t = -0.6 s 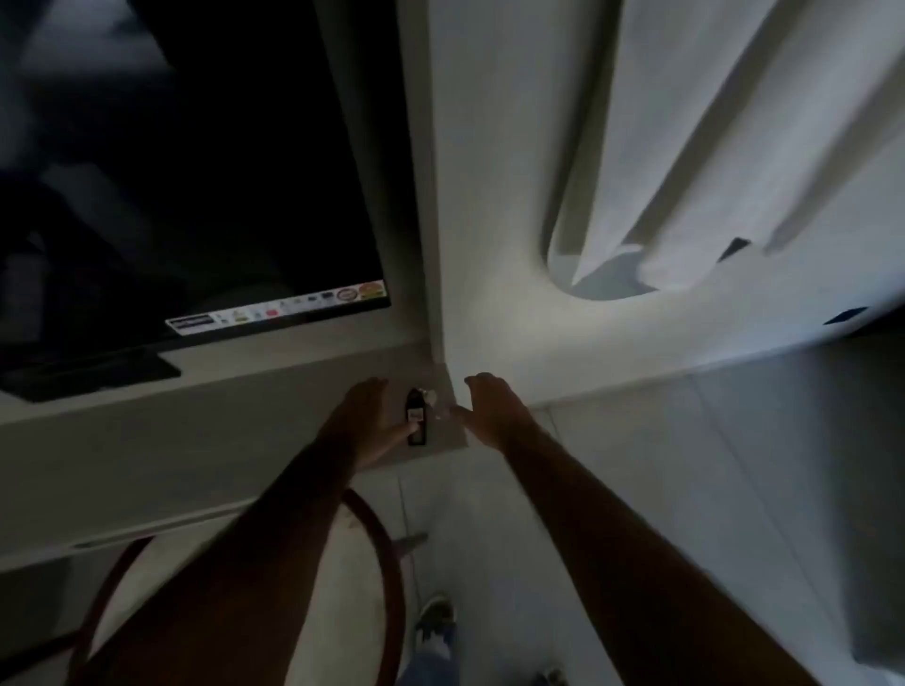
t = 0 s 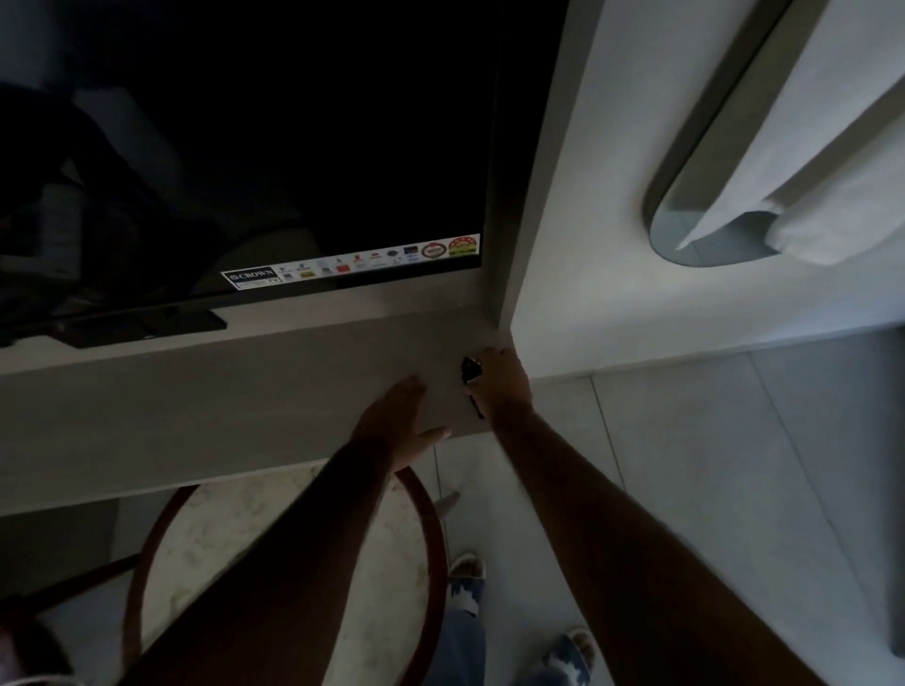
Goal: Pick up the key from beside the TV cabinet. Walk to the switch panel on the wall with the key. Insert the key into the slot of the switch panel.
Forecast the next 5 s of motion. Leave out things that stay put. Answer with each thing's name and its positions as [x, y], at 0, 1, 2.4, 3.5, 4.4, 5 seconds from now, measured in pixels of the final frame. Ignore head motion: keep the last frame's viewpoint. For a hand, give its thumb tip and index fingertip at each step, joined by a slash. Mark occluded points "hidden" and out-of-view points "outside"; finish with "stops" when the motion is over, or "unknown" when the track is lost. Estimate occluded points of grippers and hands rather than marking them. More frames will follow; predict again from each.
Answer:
key with black tag: [475, 383] [652, 390] hidden hidden hidden outside
left hand: [448, 425]/[419, 376] [587, 396]/[548, 337] unknown
right hand: [476, 378]/[480, 366] [639, 397]/[654, 361] unknown

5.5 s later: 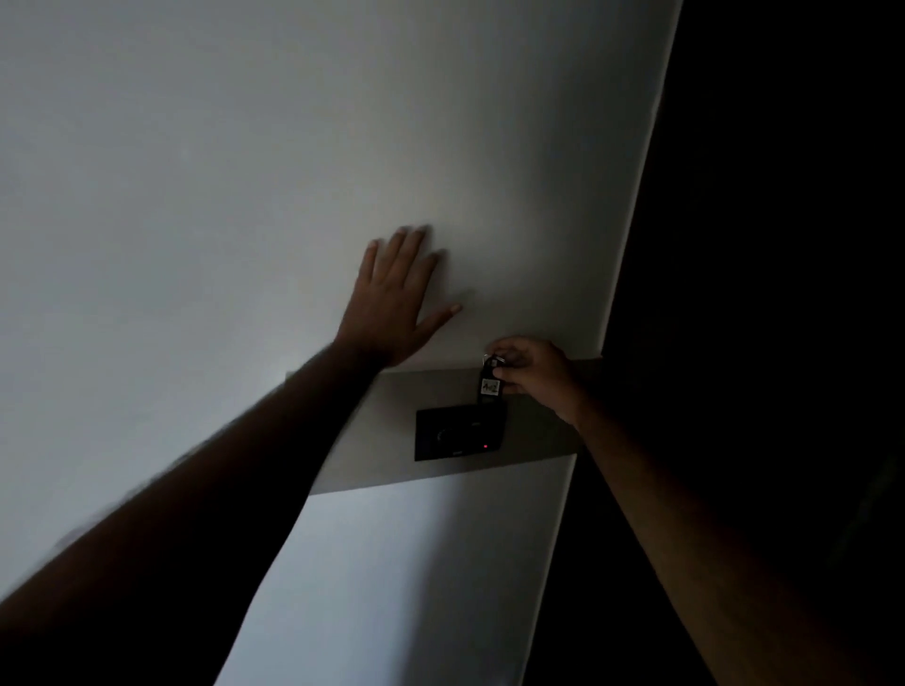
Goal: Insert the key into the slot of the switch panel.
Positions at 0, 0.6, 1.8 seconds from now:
key with black tag: [491, 386] [485, 394] [481, 407]
left hand: [455, 305]/[431, 255] [437, 330]/[394, 276] [436, 334]/[393, 276]
right hand: [499, 376]/[490, 357] [491, 385]/[480, 368] [488, 401]/[482, 384]

